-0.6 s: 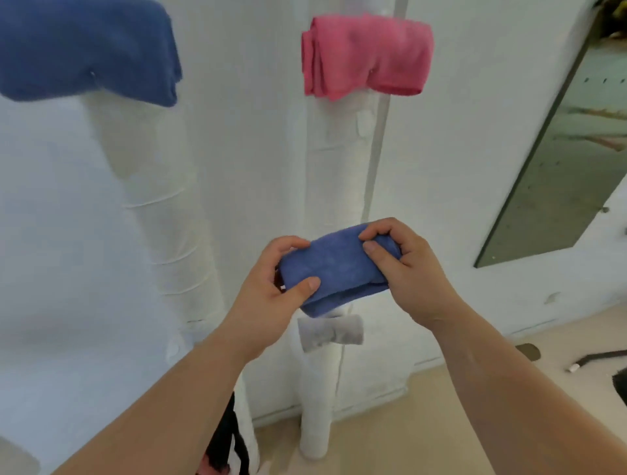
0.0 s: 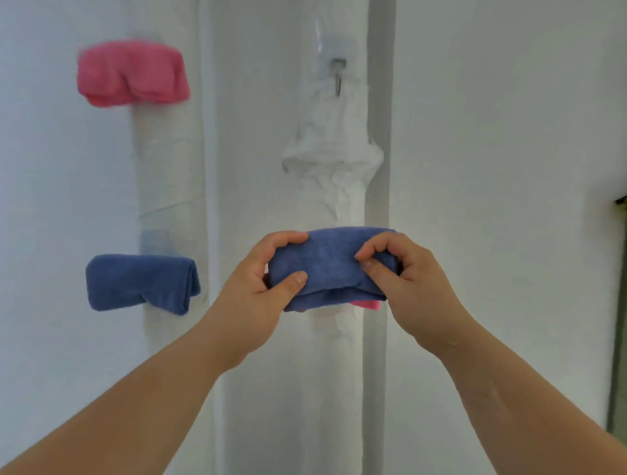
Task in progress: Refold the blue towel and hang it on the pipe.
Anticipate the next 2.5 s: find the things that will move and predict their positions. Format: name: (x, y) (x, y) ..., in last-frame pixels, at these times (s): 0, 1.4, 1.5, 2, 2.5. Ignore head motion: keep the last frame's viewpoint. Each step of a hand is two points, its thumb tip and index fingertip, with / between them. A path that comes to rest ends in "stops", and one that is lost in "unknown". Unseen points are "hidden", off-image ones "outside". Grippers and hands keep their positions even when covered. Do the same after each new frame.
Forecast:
folded blue towel: (333, 266) (339, 77) (339, 77) (337, 76) (340, 70)
left hand: (300, 272)/(308, 238) (311, 95)/(313, 66) (316, 82)/(315, 64) (315, 92)/(319, 68) (328, 95)/(320, 57)
right hand: (365, 260)/(358, 260) (357, 84)/(359, 72) (361, 61)/(360, 72) (357, 93)/(356, 53) (348, 93)/(362, 42)

